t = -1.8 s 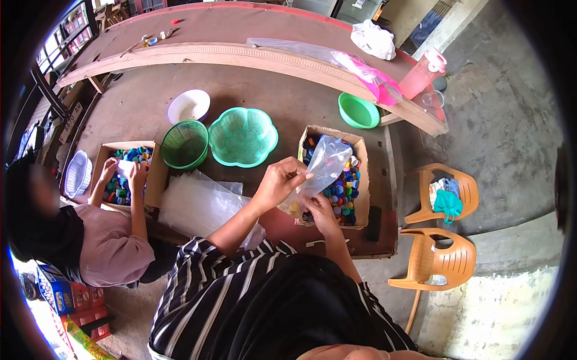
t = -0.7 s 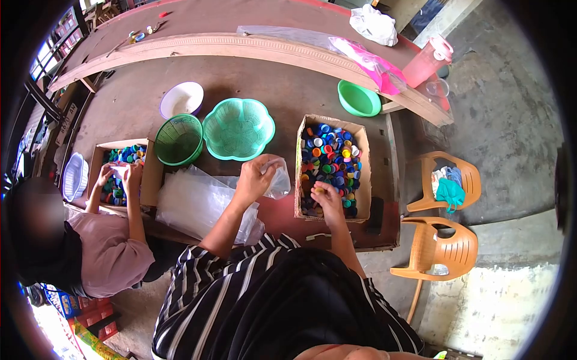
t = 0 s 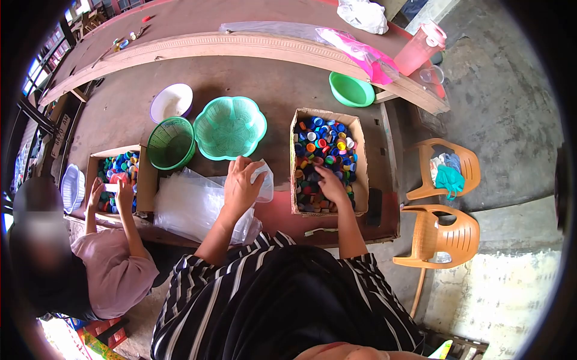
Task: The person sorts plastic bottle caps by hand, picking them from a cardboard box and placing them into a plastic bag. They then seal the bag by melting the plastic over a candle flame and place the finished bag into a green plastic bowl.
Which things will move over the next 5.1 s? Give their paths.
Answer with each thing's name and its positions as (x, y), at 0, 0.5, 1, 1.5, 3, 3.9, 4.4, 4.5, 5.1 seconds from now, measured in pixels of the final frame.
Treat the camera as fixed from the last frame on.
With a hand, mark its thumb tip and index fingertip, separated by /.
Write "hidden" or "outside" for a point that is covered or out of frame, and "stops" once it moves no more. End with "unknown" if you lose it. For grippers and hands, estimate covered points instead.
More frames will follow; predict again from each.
clear plastic bag: (263, 183) (288, 180) (302, 175) (289, 175) (286, 154) (295, 180) (298, 182) stops
left hand: (261, 173)/(262, 163) (287, 168)/(285, 158) (296, 161)/(292, 146) (252, 185)/(251, 177) (287, 169)/(289, 158) (305, 210)/(303, 203) (308, 200)/(295, 192) (309, 198)/(295, 187) (311, 191)/(295, 177)
right hand: (318, 179)/(315, 169) (318, 182)/(315, 170) (312, 198)/(319, 196) (323, 196)/(325, 195) (306, 191)/(304, 180) (339, 162)/(350, 142) (321, 193)/(315, 184) (328, 180)/(327, 174) (338, 154)/(339, 153)

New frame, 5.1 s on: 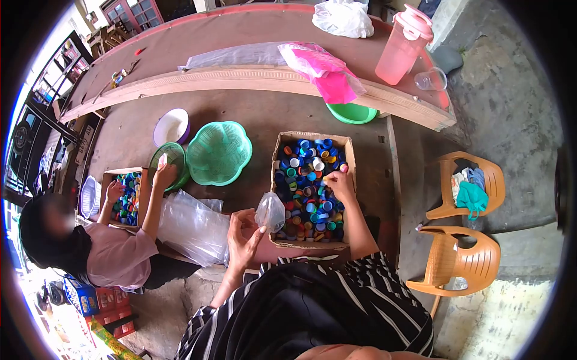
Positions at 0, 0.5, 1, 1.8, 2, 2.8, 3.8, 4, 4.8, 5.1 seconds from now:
yellow bottle cap: (325, 179) (325, 207) hidden hidden hidden hidden hidden hidden hidden hidden
yellow bottle cap: hidden hidden hidden hidden (329, 186) hidden (332, 214) (330, 214) hidden hidden
left hand: (266, 228)/(252, 212) (266, 239)/(256, 226) (300, 246)/(298, 231) (300, 226)/(299, 219) (298, 223)/(300, 220) (295, 221)/(299, 218) (244, 351)/(254, 341) outside outside (264, 337)/(283, 321)
right hand: (326, 180)/(327, 179) (324, 214)/(324, 201) (299, 239)/(298, 231) (328, 190)/(327, 183) (330, 190)/(329, 183) (318, 225)/(315, 216) (327, 220)/(333, 210) (326, 220)/(332, 210) (303, 225)/(301, 217) (302, 220)/(301, 217)

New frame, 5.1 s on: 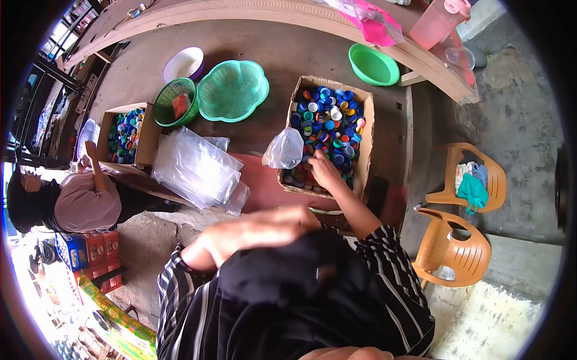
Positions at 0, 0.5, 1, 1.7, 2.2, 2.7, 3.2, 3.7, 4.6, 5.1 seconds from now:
clear plastic bag: (283, 149) (283, 149) (281, 151) (280, 153) (280, 152) (273, 153) (279, 149) (267, 151) (277, 142) (319, 108)
yellow bottle cap: hidden (320, 140) (283, 151) hidden hidden hidden hidden hidden hidden hidden
yellow bottle cap: hidden hidden (354, 106) (354, 106) (342, 114) (331, 123) (319, 132) hidden hidden hidden
left hand: (280, 280)/(305, 261) (277, 155)/(265, 133) (268, 153)/(270, 134) (266, 153)/(269, 142) (265, 155)/(276, 149) (258, 157)/(268, 142) (263, 151)/(273, 132) (249, 152)/(258, 132) (251, 130)/(282, 118) (308, 167)/(314, 153)
right hand: (312, 168)/(312, 165) (322, 149)/(327, 144) (287, 152)/(288, 139) (308, 171)/(302, 153) (335, 113)/(335, 108) (329, 149)/(328, 147) (327, 130)/(327, 126) (315, 138)/(317, 134) (288, 147)/(285, 119) (324, 148)/(322, 143)

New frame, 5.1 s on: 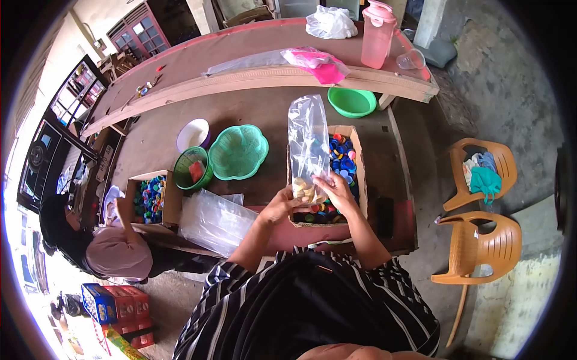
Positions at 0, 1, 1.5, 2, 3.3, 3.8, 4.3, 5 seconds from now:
clear plastic bag: (308, 150) (313, 169) (318, 176) (317, 175) (315, 174) (318, 168) (313, 170) (259, 180)
left hand: (307, 198)/(311, 187) (312, 204)/(315, 192) (314, 208)/(317, 196) (312, 207)/(316, 198) (307, 200)/(314, 196) (307, 195)/(314, 188) (303, 204)/(308, 188) (253, 188)/(239, 162)
right hand: (316, 180)/(314, 177) (326, 200)/(322, 194) (318, 204)/(318, 198) (316, 193)/(314, 191) (317, 194)/(315, 193) (325, 196)/(319, 187) (316, 193)/(311, 184) (307, 176)/(306, 172)

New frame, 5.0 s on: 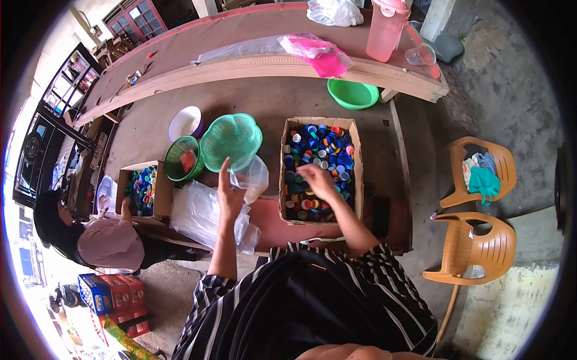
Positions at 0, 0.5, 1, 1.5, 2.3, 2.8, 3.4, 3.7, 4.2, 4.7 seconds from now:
clear plastic bag: (250, 177) (275, 180) (284, 182) (275, 182) (274, 178) (275, 181) (268, 183) (269, 180) (272, 181) (274, 185)
yellow bottle cap: hidden hidden hidden hidden hidden hidden hidden hidden (312, 170) (316, 193)
left hand: (244, 185)/(229, 158) (266, 200)/(265, 176) (282, 193)/(281, 186) (271, 195)/(271, 172) (265, 191)/(268, 174) (269, 194)/(270, 171) (259, 197)/(260, 174) (259, 194)/(260, 171) (263, 195)/(264, 171) (265, 198)/(266, 175)
right hand: (301, 172)/(300, 169) (321, 171)/(322, 169) (332, 166)/(330, 162) (282, 187)/(278, 178) (322, 175)/(322, 174) (288, 184)/(289, 179) (325, 175)/(323, 174) (323, 176)/(321, 173) (313, 170)/(318, 167) (314, 198)/(316, 188)

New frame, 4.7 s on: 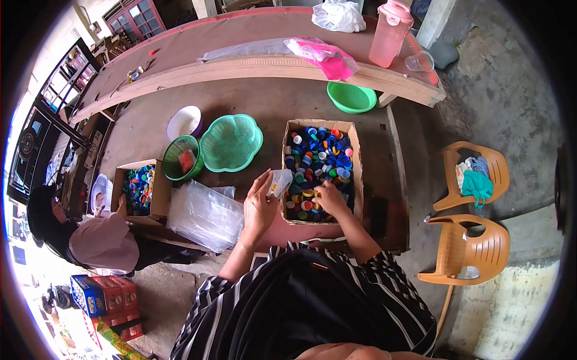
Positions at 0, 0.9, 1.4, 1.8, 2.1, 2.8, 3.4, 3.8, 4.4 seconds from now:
clear plastic bag: (279, 184) (278, 182) (270, 181) (265, 181) (265, 181) (278, 183) (308, 228) (308, 223) (310, 212)
yellow bottle cap: (316, 193) (303, 163) hidden hidden hidden hidden hidden hidden hidden
yellow bottle cap: hidden hidden hidden (316, 202) (318, 186) hidden hidden hidden hidden
left hand: (270, 196)/(271, 174) (268, 194)/(270, 172) (261, 191)/(261, 167) (253, 188)/(253, 164) (251, 186)/(256, 160) (259, 166)/(280, 139) (266, 242)/(276, 220) (292, 239)/(296, 230) (293, 224)/(294, 227)
right hand: (314, 198)/(316, 189) (294, 164)/(289, 154) (309, 169)/(310, 169) (320, 200)/(320, 197) (322, 186)/(323, 186) (298, 171)/(294, 162) (342, 245)/(339, 224) (326, 232)/(321, 227) (328, 215)/(327, 214)

